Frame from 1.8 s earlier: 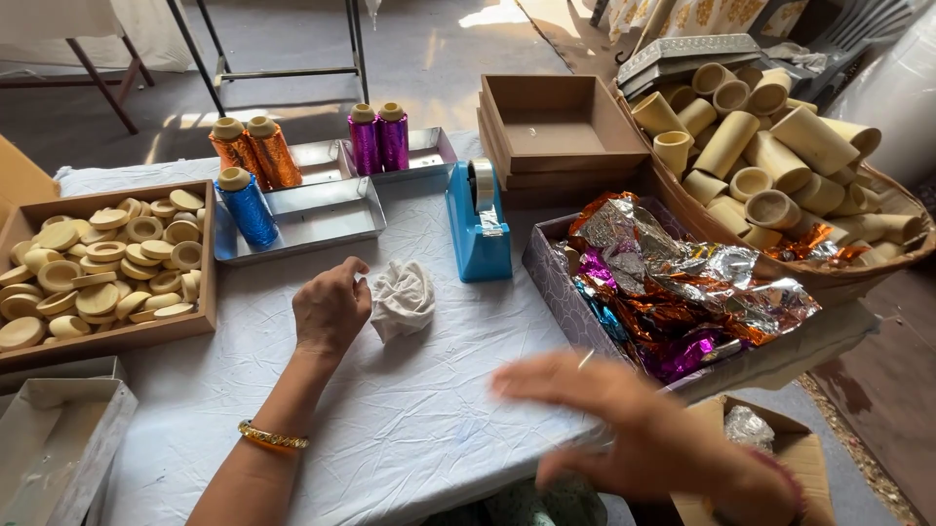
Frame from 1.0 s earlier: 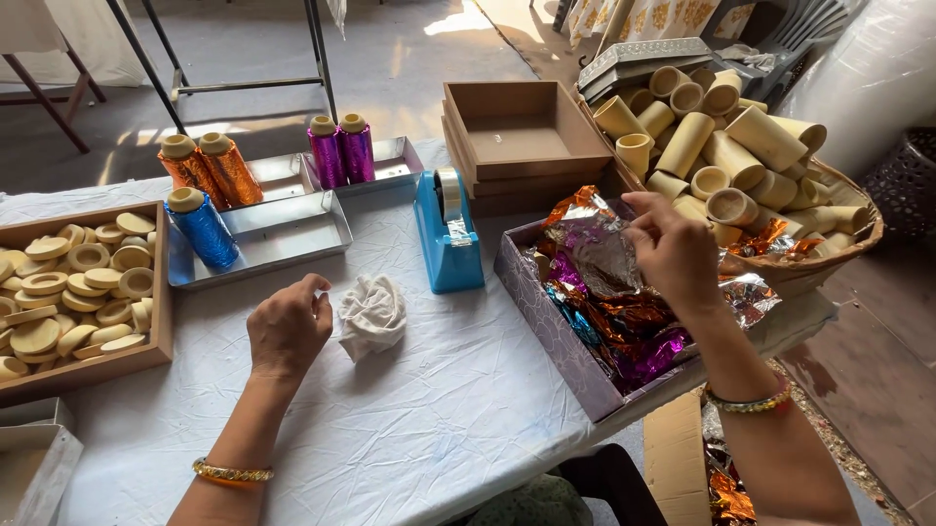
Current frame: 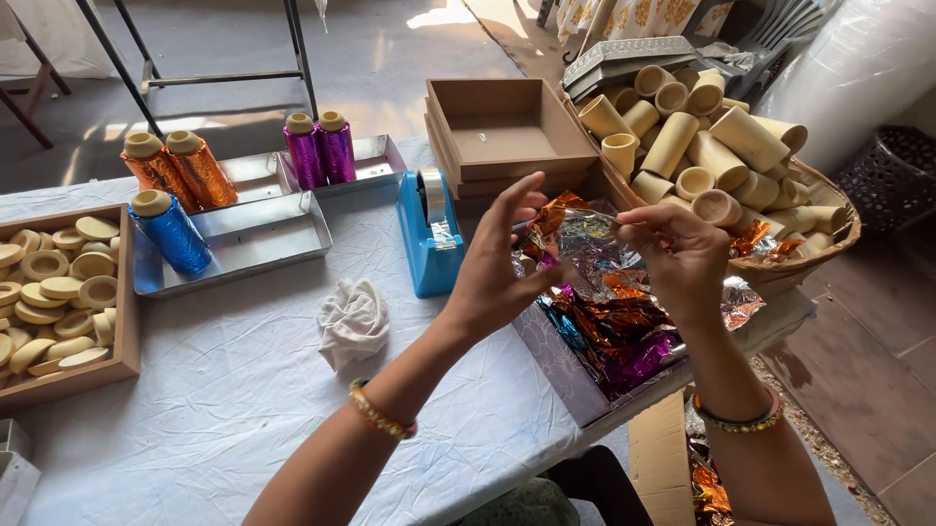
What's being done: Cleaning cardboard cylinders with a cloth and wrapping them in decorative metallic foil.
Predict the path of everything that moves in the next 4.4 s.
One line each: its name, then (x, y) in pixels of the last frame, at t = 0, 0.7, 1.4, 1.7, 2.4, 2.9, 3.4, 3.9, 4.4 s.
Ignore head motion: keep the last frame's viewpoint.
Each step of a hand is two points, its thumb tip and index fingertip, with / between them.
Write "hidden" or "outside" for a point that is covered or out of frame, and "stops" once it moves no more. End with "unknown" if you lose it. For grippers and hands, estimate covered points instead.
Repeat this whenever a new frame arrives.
white cloth: (352, 323) (352, 323) (352, 323) (344, 319) (232, 311) (247, 318) (250, 322) (238, 318) (230, 310)
bare cardboard cylinder: (717, 207) (717, 207) (745, 211) (665, 168) (268, 344) (289, 338) (290, 314) (270, 314) (274, 307)
crumpled silver and orange foil sheet: (611, 260) (667, 280) (650, 288) stops
left hand: (573, 273)/(540, 185) (468, 309)/(469, 287) (332, 318)/(332, 304) (370, 346)/(366, 298) (235, 298)/(254, 267) (267, 297)/(256, 274) (267, 301)/(236, 265) (251, 290)/(247, 272) (251, 286)/(249, 266)
right hand: (629, 224)/(631, 215) (593, 308)/(566, 279) (742, 212)/(737, 189) (656, 192)/(692, 142) (279, 326)/(294, 280) (275, 348)/(277, 290) (303, 339)/(296, 289) (283, 328)/(285, 299) (289, 322)/(298, 287)

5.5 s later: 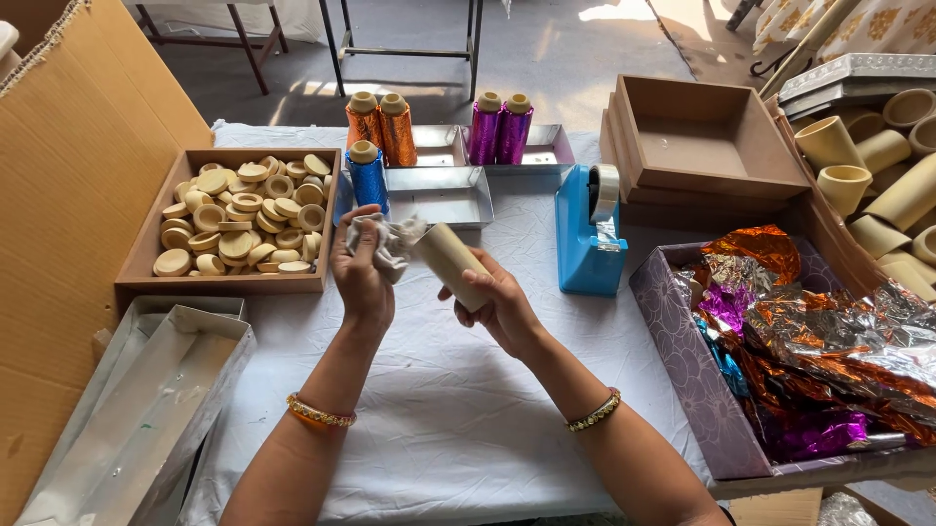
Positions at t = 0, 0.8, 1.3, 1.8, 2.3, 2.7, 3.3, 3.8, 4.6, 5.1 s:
white cloth: (385, 245) (441, 267) (446, 301) (468, 314) (472, 307) (458, 282) (472, 281) (444, 254) (466, 267) (444, 296)
bare cardboard cylinder: (453, 266) (461, 269) (456, 270) (451, 294) (450, 299) (458, 278) (474, 300) (473, 283) (473, 255) (460, 269)
left hand: (379, 224)/(384, 212) (446, 264)/(449, 235) (467, 307)/(468, 224) (472, 313)/(471, 230) (470, 315)/(474, 239) (471, 305)/(466, 232) (478, 317)/(482, 252) (423, 250)/(434, 242) (469, 295)/(472, 227) (469, 307)/(466, 224)
right hand: (462, 278)/(449, 253) (452, 280)/(464, 256) (476, 265)/(476, 265) (467, 281)/(466, 277) (478, 276)/(472, 274) (464, 279)/(462, 278) (507, 253)/(498, 264) (482, 267)/(496, 264) (488, 254)/(492, 261) (476, 273)/(479, 272)

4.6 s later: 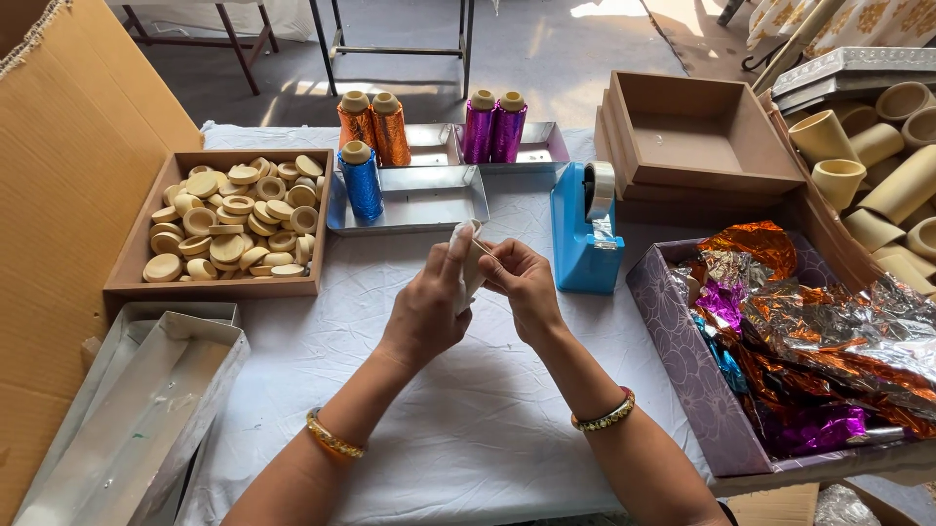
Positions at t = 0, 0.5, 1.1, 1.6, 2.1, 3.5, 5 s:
white cloth: (464, 270) (442, 299) (438, 301) (465, 278) (460, 260) (451, 326) (436, 292)
bare cardboard cylinder: (471, 257) (458, 272) (471, 277) (481, 282) (479, 283) (469, 271) (443, 273)
left hand: (467, 298)/(470, 230) (468, 310)/(463, 227) (451, 305)/(455, 270) (467, 295)/(469, 252) (461, 291)/(494, 275) (432, 263)/(461, 258) (466, 314)/(468, 240)
right hand: (486, 257)/(489, 264) (474, 276)/(477, 275) (447, 302)/(458, 249) (468, 287)/(471, 247) (473, 286)/(467, 256) (451, 297)/(478, 255) (453, 279)/(458, 278)

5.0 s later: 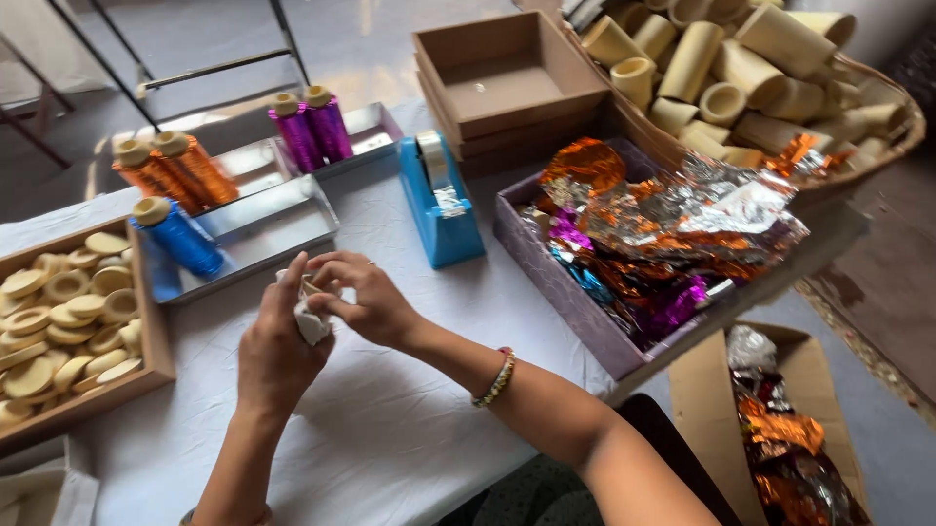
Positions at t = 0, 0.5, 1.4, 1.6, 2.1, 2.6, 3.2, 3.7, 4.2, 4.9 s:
white cloth: (307, 319) (314, 331) (336, 354) (332, 356) (307, 350) stops
bare cardboard cylinder: (310, 297) (313, 315) (348, 347) stops
wicker basket of cardboard cylinders: (734, 99) (734, 99) (734, 99) (734, 99) (742, 96) (762, 84) (774, 85) (791, 93) (803, 111) (767, 85)
left hand: (339, 331)/(308, 258) (334, 325)/(311, 264) (365, 380)/(344, 301) (373, 387)/(347, 293) (563, 209)/(574, 172) (647, 132)/(651, 125) (693, 128)/(675, 132) (704, 127)/(687, 133) (728, 137)/(710, 143) (460, 38)/(424, 5)
right hand: (308, 302)/(315, 298) (309, 309)/(313, 306) (842, 218)/(848, 190) (829, 235)/(845, 188) (826, 213)/(835, 187) (821, 214)/(839, 185) (869, 211)/(889, 183) (880, 233)/(909, 217) (898, 274)/(927, 250) outside

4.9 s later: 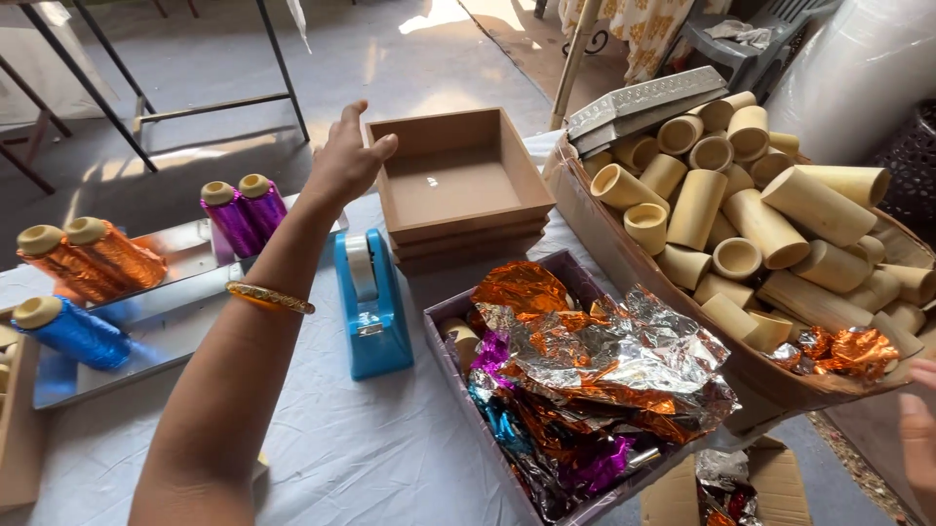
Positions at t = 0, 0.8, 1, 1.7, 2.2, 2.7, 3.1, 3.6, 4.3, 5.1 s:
purple box of foil scraps: (570, 392) (570, 392) (570, 392) (570, 392) (561, 388) (581, 375) (576, 402) stops
blue tape dispenser: (371, 304) (371, 304) (371, 304) (371, 304) (371, 304) (371, 304) (371, 304) (371, 304) (331, 311) (370, 332)
left hand: (399, 140)/(367, 102) (405, 180)/(392, 188) (410, 187)/(409, 202) (418, 177)/(379, 130) (468, 400)/(471, 302) (499, 384)/(493, 328) (468, 401)/(461, 318) (102, 513)/(109, 391) (331, 356)/(312, 310) (337, 427)/(345, 351)
right hand: (892, 396)/(895, 379) (462, 224)/(435, 210) (473, 217)/(448, 209) (522, 218)/(502, 175) (630, 488)/(616, 446) (669, 453)/(657, 452) (684, 483)/(657, 454) (303, 387)/(287, 374) (316, 344)/(376, 284) (373, 370)/(416, 316)

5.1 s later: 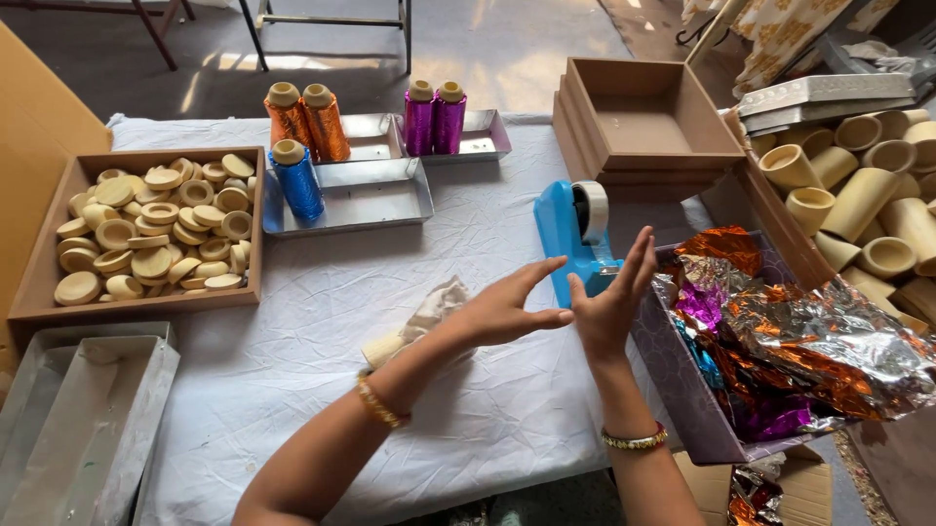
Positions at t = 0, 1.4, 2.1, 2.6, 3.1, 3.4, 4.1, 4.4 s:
white cloth: (436, 311) (422, 254) (421, 294) (453, 282) (437, 282) (388, 277) (404, 234) (406, 243)
bare cardboard cylinder: (389, 346) (445, 271) (436, 290) (464, 284) (447, 281) (480, 256) (446, 281) (465, 281)
left hand: (564, 311)/(545, 256) (424, 269)/(423, 250) (417, 305)/(420, 298) (453, 274)/(443, 269) (428, 289)/(431, 285) (396, 266)/(404, 263) (437, 274)/(428, 258) (405, 269)/(414, 236)
right hand: (568, 278)/(645, 232) (435, 291)/(440, 236) (443, 297)/(420, 270) (443, 283)/(445, 240) (454, 284)/(433, 258) (466, 254)/(484, 223) (477, 261)/(470, 265) (479, 252)/(479, 259)

